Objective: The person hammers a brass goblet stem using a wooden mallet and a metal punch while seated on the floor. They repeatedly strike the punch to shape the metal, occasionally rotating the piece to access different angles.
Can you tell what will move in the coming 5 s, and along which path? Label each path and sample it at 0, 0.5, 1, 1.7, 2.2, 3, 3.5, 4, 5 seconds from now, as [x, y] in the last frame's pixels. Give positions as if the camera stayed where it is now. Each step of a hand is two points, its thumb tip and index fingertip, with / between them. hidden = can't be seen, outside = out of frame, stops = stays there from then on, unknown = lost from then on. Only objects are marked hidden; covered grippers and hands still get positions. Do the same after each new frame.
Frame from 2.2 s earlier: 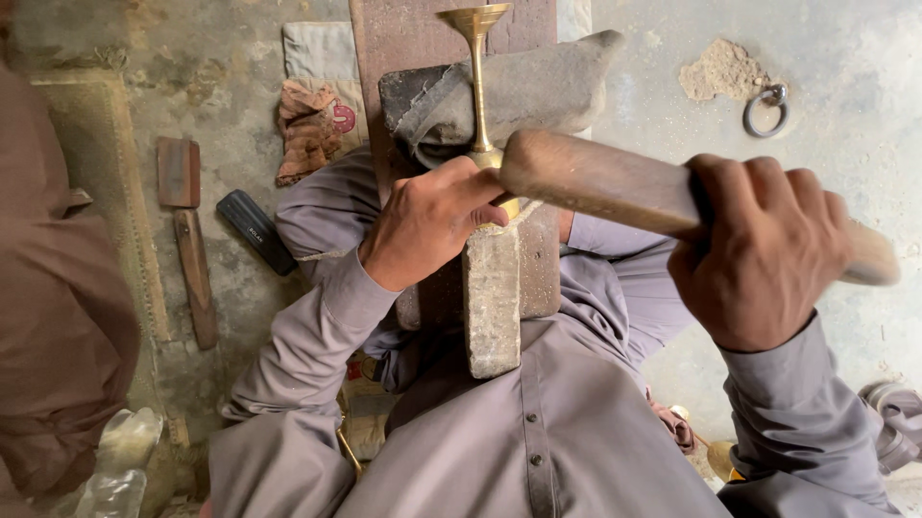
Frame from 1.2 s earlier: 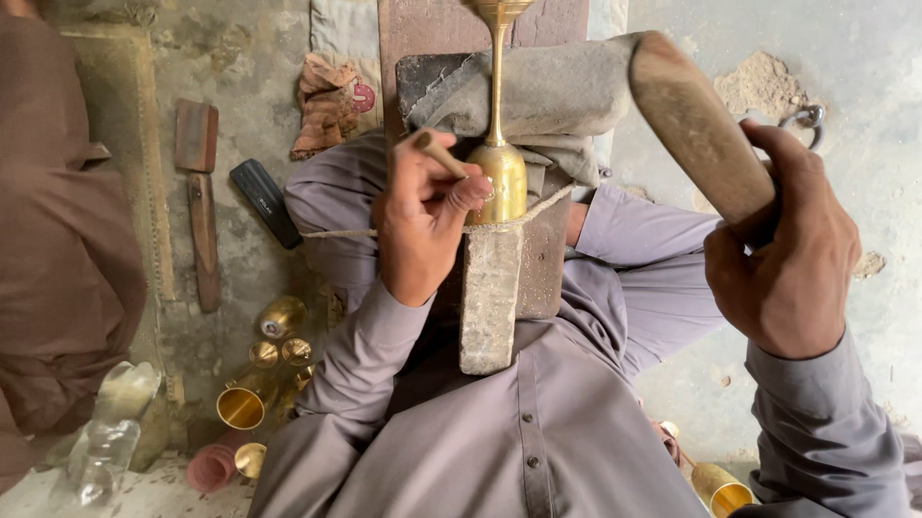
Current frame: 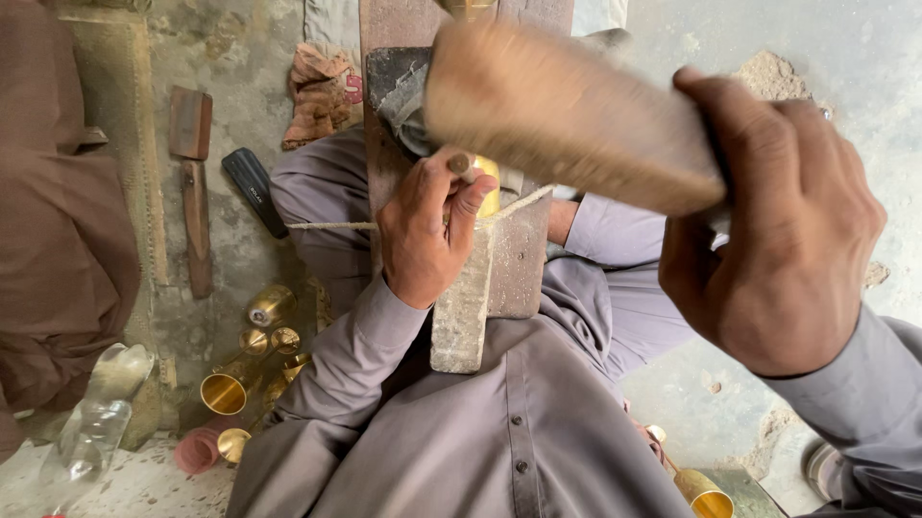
flat wooden mallet: [663, 151] [660, 156] [669, 163] [690, 167] [709, 159] [709, 214] [721, 237] [723, 205] [334, 30]
metal punch: [467, 171] [466, 177] [486, 177] [509, 168] [521, 164] [541, 173] [372, 146] [388, 147] [388, 146]
left hand: [483, 183]/[463, 163] [499, 173]/[476, 147] [507, 182]/[491, 147] [522, 190]/[506, 154] [535, 189]/[521, 146] [547, 192]/[541, 139] [394, 145]/[373, 124] [410, 156]/[392, 131] [409, 154]/[398, 143]
right hand: [698, 171]/[694, 88] [711, 175]/[690, 106] [719, 162]/[687, 116] [724, 171]/[708, 116] [732, 193]/[732, 136] [748, 232]/[728, 173] [680, 284]/[712, 248] [670, 253]/[707, 207] [369, 1]/outside

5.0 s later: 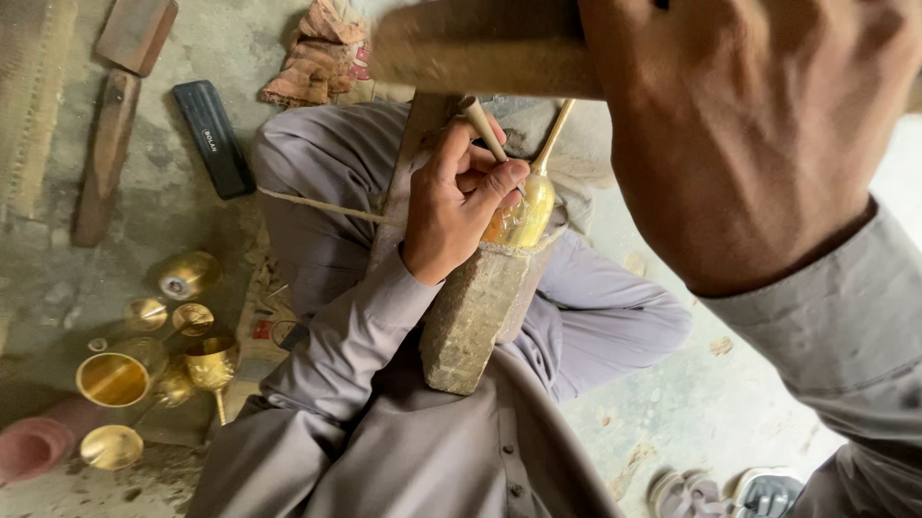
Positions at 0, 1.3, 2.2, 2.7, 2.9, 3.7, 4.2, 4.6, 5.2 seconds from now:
flat wooden mallet: [634, 50] [656, 75] [692, 103] [714, 150] [722, 159] [774, 176] [778, 173] [799, 186] [784, 199]
metal punch: [494, 145] [502, 150] [519, 161] [528, 176] [534, 179] [547, 186] [557, 179] [563, 182] [571, 185]
left hand: [520, 163]/[501, 146] [530, 171]/[512, 157] [541, 181]/[531, 166] [548, 190]/[534, 181] [551, 192]/[531, 182] [559, 195]/[550, 168] [573, 195]/[559, 166] [574, 198]/[568, 161] [578, 207]/[580, 171]
right hand: [701, 52]/[675, 23] [712, 93]/[683, 44] [760, 130]/[723, 70] [784, 159]/[734, 96] [779, 171]/[747, 111] [807, 211]/[805, 136] [798, 217]/[797, 151] [806, 230]/[790, 164] [807, 246]/[808, 176]

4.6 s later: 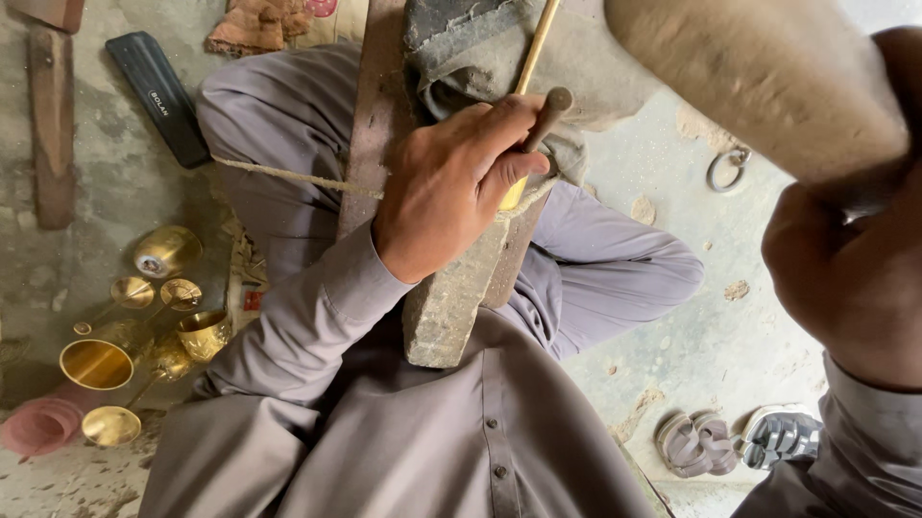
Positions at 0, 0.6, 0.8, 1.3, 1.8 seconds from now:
flat wooden mallet: [836, 122] [815, 139] [809, 147] [834, 163] [763, 190]
metal punch: [534, 138] [545, 142] [549, 140] [562, 144] [566, 145]
left hand: [548, 157]/[538, 111] [556, 168]/[554, 122] [557, 171]/[557, 119] [561, 170]/[565, 129] [557, 170]/[561, 131]
right hand: [843, 180]/[825, 93] [844, 198]/[849, 107] [837, 191]/[836, 109] [819, 209]/[846, 162] [796, 216]/[804, 155]

